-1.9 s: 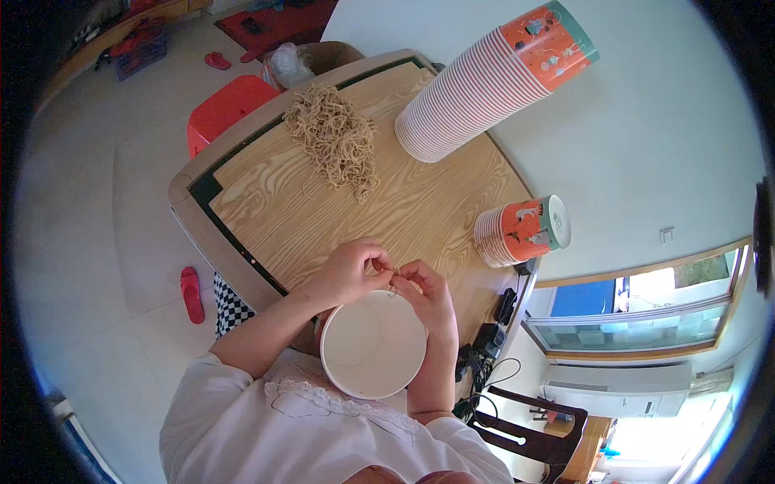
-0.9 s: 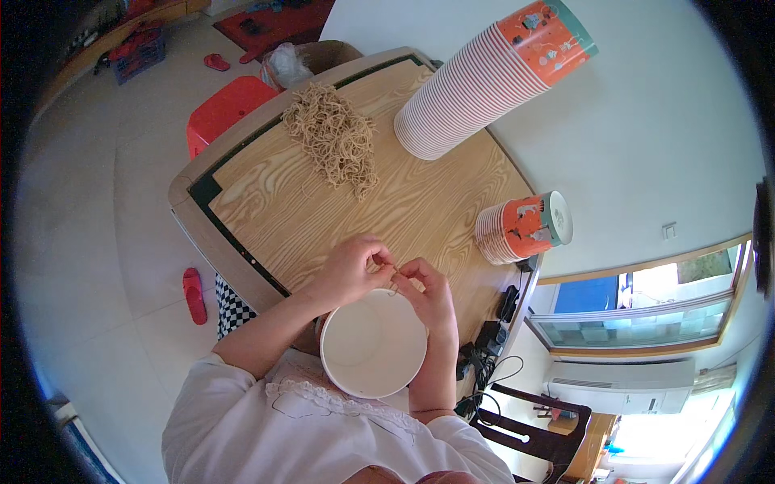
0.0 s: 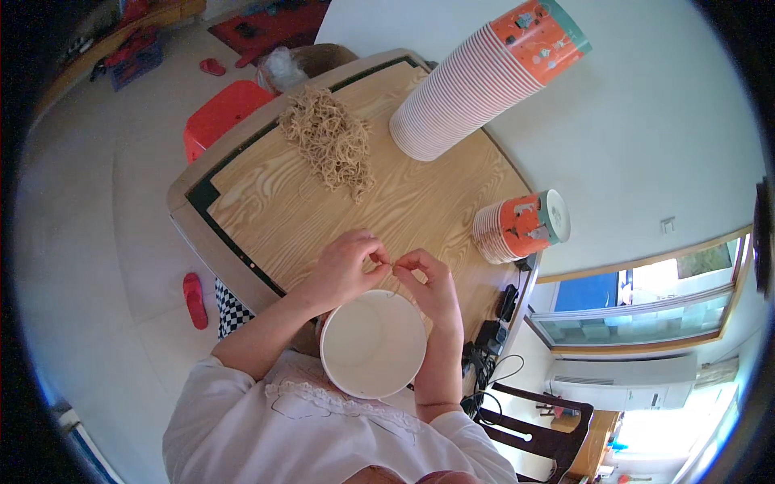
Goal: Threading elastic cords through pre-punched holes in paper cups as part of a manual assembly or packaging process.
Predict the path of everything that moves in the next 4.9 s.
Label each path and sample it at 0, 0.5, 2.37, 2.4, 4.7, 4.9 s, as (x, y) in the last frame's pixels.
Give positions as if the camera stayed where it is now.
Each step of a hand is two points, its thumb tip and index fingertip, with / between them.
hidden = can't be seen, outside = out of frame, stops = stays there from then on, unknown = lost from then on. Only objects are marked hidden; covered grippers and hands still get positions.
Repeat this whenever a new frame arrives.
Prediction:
tan elastic cord: (392, 265) (397, 268) (390, 272) (390, 272) (389, 278) (391, 285)
left hand: (382, 267)/(380, 261) (387, 271)/(382, 265) (373, 260)/(373, 257) (372, 261)/(372, 257) (374, 256)/(373, 253) (363, 230)/(367, 229)
right hand: (395, 272)/(398, 265) (398, 273)/(401, 265) (396, 272)/(398, 267) (395, 272)/(398, 268) (400, 294)/(396, 284) (388, 291)/(386, 273)

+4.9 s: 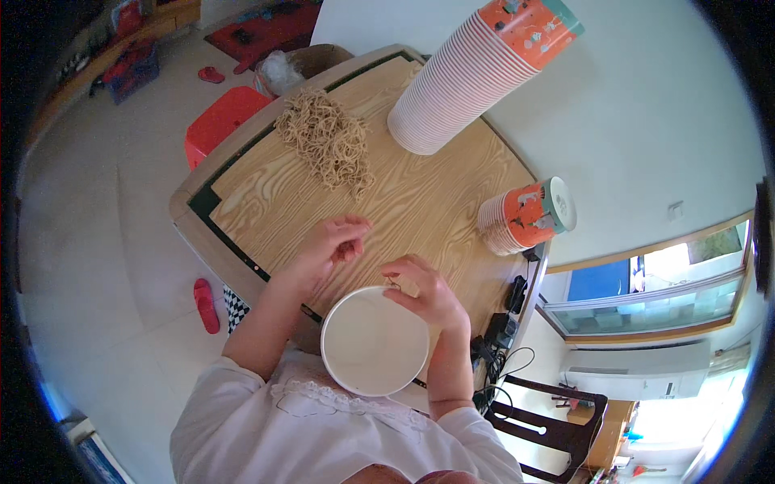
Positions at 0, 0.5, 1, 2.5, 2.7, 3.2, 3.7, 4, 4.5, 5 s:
orange paper cup with white inside: (374, 341) (403, 267) (362, 302) (353, 322) stops
tan elastic cord: (392, 282) (363, 211) (387, 300) (347, 321) (351, 323) (347, 322) (341, 323) (345, 318) stops
left hand: (362, 229)/(367, 228) (311, 201)/(335, 198) (372, 259)/(388, 248) (365, 272)/(361, 268) (372, 280)/(366, 275) (376, 287)/(375, 277) (371, 279)/(370, 274) (361, 274)/(359, 270) (360, 275)/(358, 269) (368, 273)/(364, 270)
right hand: (390, 288)/(387, 271) (451, 267)/(448, 264) (410, 313)/(410, 302) (400, 293)/(408, 286) (403, 281)/(415, 267) (396, 286)/(398, 281) (392, 279)/(400, 270) (387, 278)/(392, 276) (387, 279)/(391, 276) (399, 268)/(394, 256)

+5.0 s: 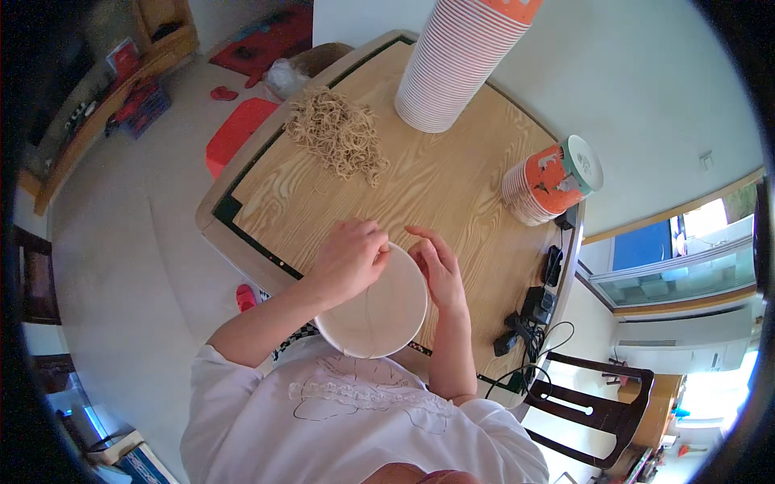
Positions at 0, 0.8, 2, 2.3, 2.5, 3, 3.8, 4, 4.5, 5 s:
orange paper cup with white inside: (373, 306) (378, 306) (387, 314) (392, 312) (392, 314) (394, 318) stops
tan elastic cord: (367, 302) (368, 302) (398, 275) (407, 279) (409, 286) (403, 296) (393, 301) stops
left hand: (384, 255)/(378, 252) (390, 256)/(383, 254) (404, 256)/(399, 248) (421, 258)/(419, 250) (420, 256)/(417, 250) (416, 255)/(414, 247) (414, 255)/(410, 251) (414, 249)/(412, 245) (413, 255)/(408, 251) (407, 257)/(403, 254)
right hand: (417, 247)/(411, 235) (404, 245)/(399, 247) (433, 233)/(431, 235) (436, 229)/(434, 229) (435, 240)/(431, 234) (442, 240)/(441, 240) (452, 233)/(455, 224) (421, 251)/(421, 239) (431, 253)/(429, 246) (445, 248)/(447, 266)

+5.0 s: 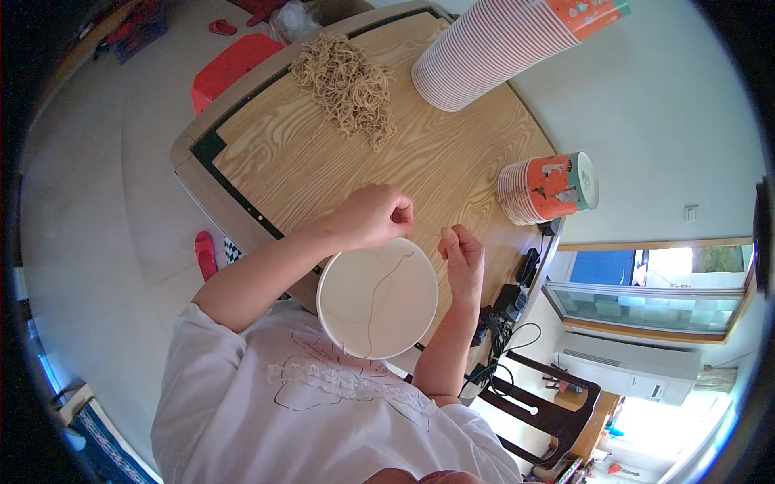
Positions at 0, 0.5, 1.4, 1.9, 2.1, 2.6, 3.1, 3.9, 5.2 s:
orange paper cup with white inside: (377, 298) (376, 308) (380, 301) (372, 307) (376, 305) (382, 306) (394, 306) stops
tan elastic cord: (380, 281) (372, 302) (384, 283) (376, 292) (395, 278) (399, 241) (407, 243) stops
left hand: (407, 233)/(402, 228) (413, 263)/(403, 250) (401, 245)/(392, 240) (424, 218)/(397, 250) (435, 235)/(416, 243) (389, 253)/(379, 244) (398, 240)/(389, 239) (392, 243)/(405, 244) (408, 233)/(411, 238)
right hand: (444, 230)/(442, 249) (424, 241)/(427, 240) (413, 232)/(418, 229) (406, 237)/(410, 230) (406, 239)/(410, 231) (408, 234)/(410, 234) (418, 228)/(418, 230) (415, 231)/(414, 234) (419, 237)/(424, 237)

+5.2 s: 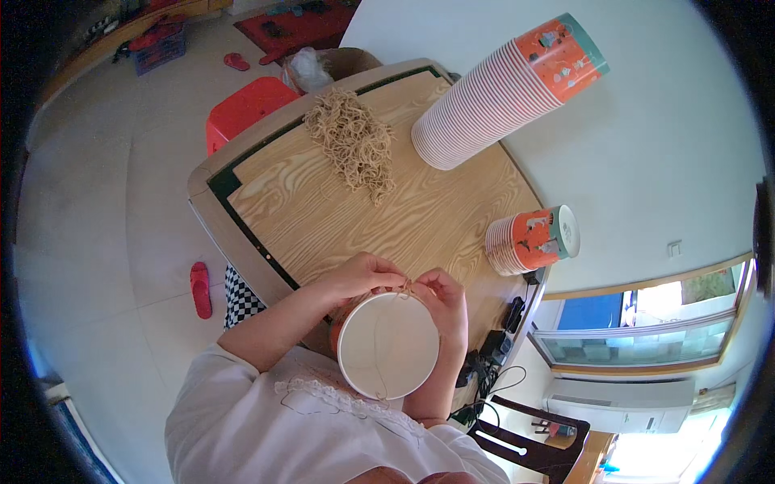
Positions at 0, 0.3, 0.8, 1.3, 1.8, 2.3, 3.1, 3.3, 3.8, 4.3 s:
left hand: (403, 281)/(405, 286) (403, 286)/(403, 281) (404, 287)/(403, 279) (403, 282)/(403, 279) (400, 276)/(401, 275) (401, 278)/(402, 277) (402, 279)/(403, 277) (401, 276)/(402, 274) (401, 270)/(400, 270) (394, 268)/(393, 266)

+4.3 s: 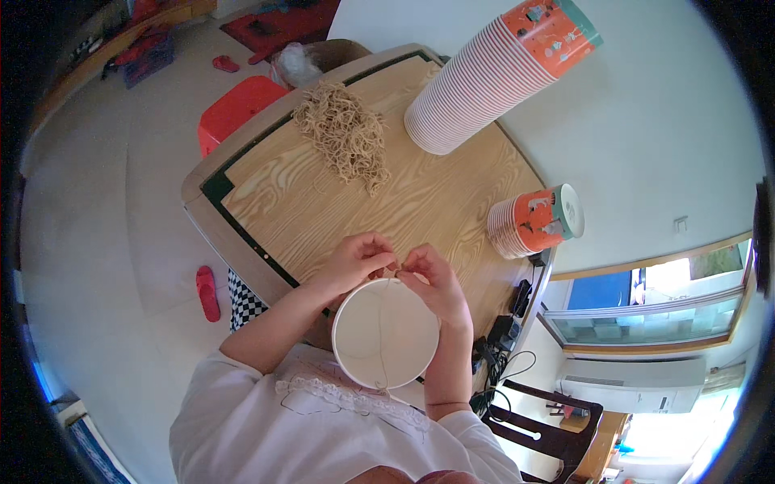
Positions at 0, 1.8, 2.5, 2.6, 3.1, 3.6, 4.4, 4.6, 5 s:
tan elastic cord: (386, 286) (386, 288) (386, 289) (387, 288) (388, 287) (388, 289) (406, 319) (422, 310) (431, 302)
left hand: (392, 259)/(391, 257) (389, 278)/(390, 268) (377, 274)/(375, 268) (380, 271)/(378, 265) (386, 273)/(388, 268) (383, 262)/(382, 263) (387, 271)/(385, 265) (390, 291)/(381, 286) (390, 270)/(385, 267)
right hand: (400, 276)/(407, 265) (399, 280)/(401, 276) (400, 277)/(398, 275) (401, 276)/(400, 274) (403, 273)/(404, 272) (406, 272)/(408, 270) (403, 304)/(407, 292) (425, 284)/(430, 275) (434, 273)/(439, 265)

